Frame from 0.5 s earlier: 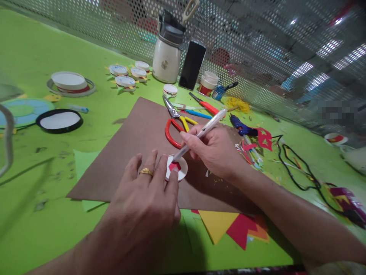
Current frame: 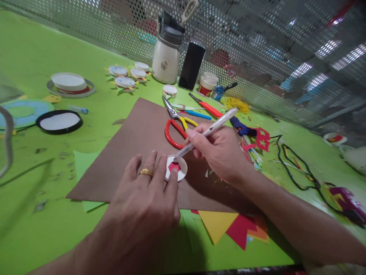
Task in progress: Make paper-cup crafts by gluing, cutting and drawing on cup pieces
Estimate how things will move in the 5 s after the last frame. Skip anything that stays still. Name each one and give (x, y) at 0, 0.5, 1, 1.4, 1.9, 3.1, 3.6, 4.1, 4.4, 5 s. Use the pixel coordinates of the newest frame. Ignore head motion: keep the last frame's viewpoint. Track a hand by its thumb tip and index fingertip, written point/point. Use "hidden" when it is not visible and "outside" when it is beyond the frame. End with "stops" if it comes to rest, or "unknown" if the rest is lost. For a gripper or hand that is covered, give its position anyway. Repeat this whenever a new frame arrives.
white pen: (206, 134) (209, 143) (209, 145) (208, 146) (228, 158) (213, 180) (217, 183) (214, 178) stops
left hand: (169, 189)/(174, 170) (171, 187)/(173, 170) (171, 182)/(178, 173) (162, 169)/(175, 171) (154, 173)/(176, 173) (152, 172)/(177, 169) (153, 173)/(176, 172) (163, 175)/(178, 172) stops
right hand: (185, 132)/(188, 147) (186, 142)/(190, 157) (186, 144)/(192, 161) (186, 146)/(192, 161) (196, 155)/(195, 170) (185, 176)/(179, 175) (186, 180)/(183, 179) (184, 173)/(181, 175) stops

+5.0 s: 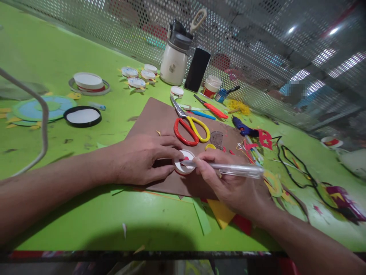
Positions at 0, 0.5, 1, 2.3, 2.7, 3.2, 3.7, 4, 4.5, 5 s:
white pen: (223, 168) (223, 168) (223, 168) (217, 163) (194, 157) (195, 160) (204, 153) (216, 149) (211, 149) (208, 134)
white paper-cup bottom disc: (185, 162) (185, 162) (185, 162) (185, 160) (180, 159) (182, 160) (178, 150) (193, 145) (174, 138) (173, 143)
small red paper hexagon: (185, 160) (185, 160) (185, 160) (185, 160) (182, 159) (185, 156) (183, 153) (185, 155) (187, 159) (185, 160)
right hand: (197, 164)/(192, 166) (197, 161)/(194, 164) (198, 162)/(195, 164) (199, 159)/(196, 153) (184, 165)/(187, 153) (191, 156)/(186, 157) (191, 151)/(193, 146) (203, 142)/(203, 139) (203, 144)/(199, 140) (191, 157)/(189, 154)

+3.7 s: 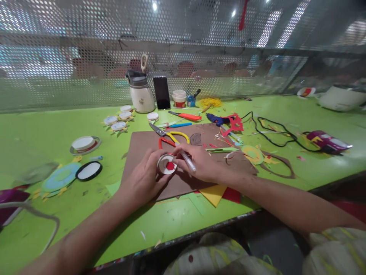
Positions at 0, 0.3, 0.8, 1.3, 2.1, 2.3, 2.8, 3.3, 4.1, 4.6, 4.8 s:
white pen: (186, 158) (193, 151) (193, 152) (185, 142) (190, 151) (190, 151) (190, 151) (190, 151) (190, 151) (189, 155) (191, 152)
white paper-cup bottom disc: (167, 164) (176, 156) (161, 157) (162, 161) (162, 161) (163, 161) (163, 161) (162, 161) (161, 161) (166, 166) (172, 169)
small red paper hexagon: (170, 166) (172, 167) (175, 168) (174, 170) (175, 192) (176, 199) (177, 219) (177, 202) stops
left hand: (171, 172)/(170, 156) (164, 169)/(177, 153) (168, 165)/(161, 150) (168, 172)/(161, 153) (168, 173)/(163, 146) stops
right hand: (174, 162)/(174, 158) (178, 152)/(179, 150) (183, 152)/(179, 150) (178, 165)/(178, 164) (184, 183)/(189, 186) (182, 182)/(189, 187) (184, 220)/(186, 219) (182, 199)/(183, 202) (180, 200)/(182, 200) (196, 151)/(190, 152) (194, 155)/(191, 159)

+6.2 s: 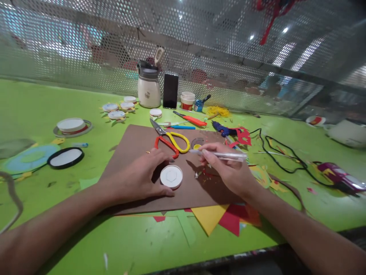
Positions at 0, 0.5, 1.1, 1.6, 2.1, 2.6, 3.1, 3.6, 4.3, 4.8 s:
white pen: (217, 154) (223, 152) (217, 162) (217, 164) (218, 154) (213, 162) (207, 165) stops
white paper-cup bottom disc: (171, 176) (171, 177) (173, 177) (175, 179) (177, 181) stops
left hand: (175, 194)/(174, 165) (174, 191)/(173, 167) (175, 194)/(174, 161) (179, 193)/(175, 173) (183, 196)/(178, 174) (184, 198)/(175, 177) (182, 196)/(175, 177) stops
right hand: (203, 153)/(199, 155) (207, 150)/(207, 159) (198, 162)/(193, 159) (194, 166)/(192, 167) (198, 158)/(198, 167) (191, 171)/(192, 176) (186, 177)/(189, 181) stops

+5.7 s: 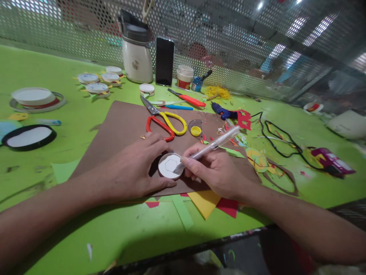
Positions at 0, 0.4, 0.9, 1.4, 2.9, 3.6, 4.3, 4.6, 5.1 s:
white pen: (207, 149) (207, 149) (205, 150) (206, 148) (206, 149) (210, 142) (211, 140) (215, 138) (214, 141)
left hand: (176, 180)/(170, 161) (177, 180)/(170, 161) (176, 180)/(169, 162) (177, 180)/(169, 161) (177, 180)/(169, 161) (174, 179)/(172, 158) (177, 175)/(173, 158) (158, 173)/(180, 143) (174, 176)/(173, 144)
right hand: (181, 163)/(184, 167) (181, 161)/(184, 165) (181, 164)/(185, 170) (182, 160)/(185, 165) (181, 161)/(185, 167) (185, 150)/(189, 159) (187, 145)/(189, 154) (191, 143)/(192, 150) (188, 149)/(189, 155)

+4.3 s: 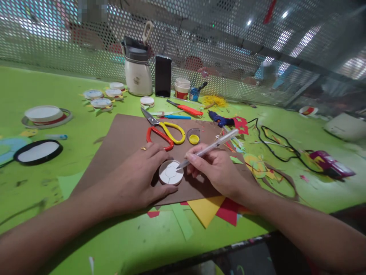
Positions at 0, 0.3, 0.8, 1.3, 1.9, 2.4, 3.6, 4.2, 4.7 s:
white pen: (208, 149) (211, 147) (210, 150) (206, 160) (209, 154) (207, 155) (206, 157) stops
left hand: (177, 184)/(173, 167) (159, 183)/(180, 152) (174, 185)/(172, 153) (181, 193)/(173, 158) (173, 183)/(173, 164) (161, 183)/(183, 159) (174, 182)/(178, 153) (173, 182)/(177, 152) unknown
right hand: (186, 155)/(187, 163) (189, 152)/(190, 159) (186, 158)/(187, 164) (184, 163)/(182, 171) (188, 157)/(188, 164) (184, 159)/(186, 166) (182, 165)/(186, 169) (181, 166)/(185, 171) (182, 166)/(185, 172)

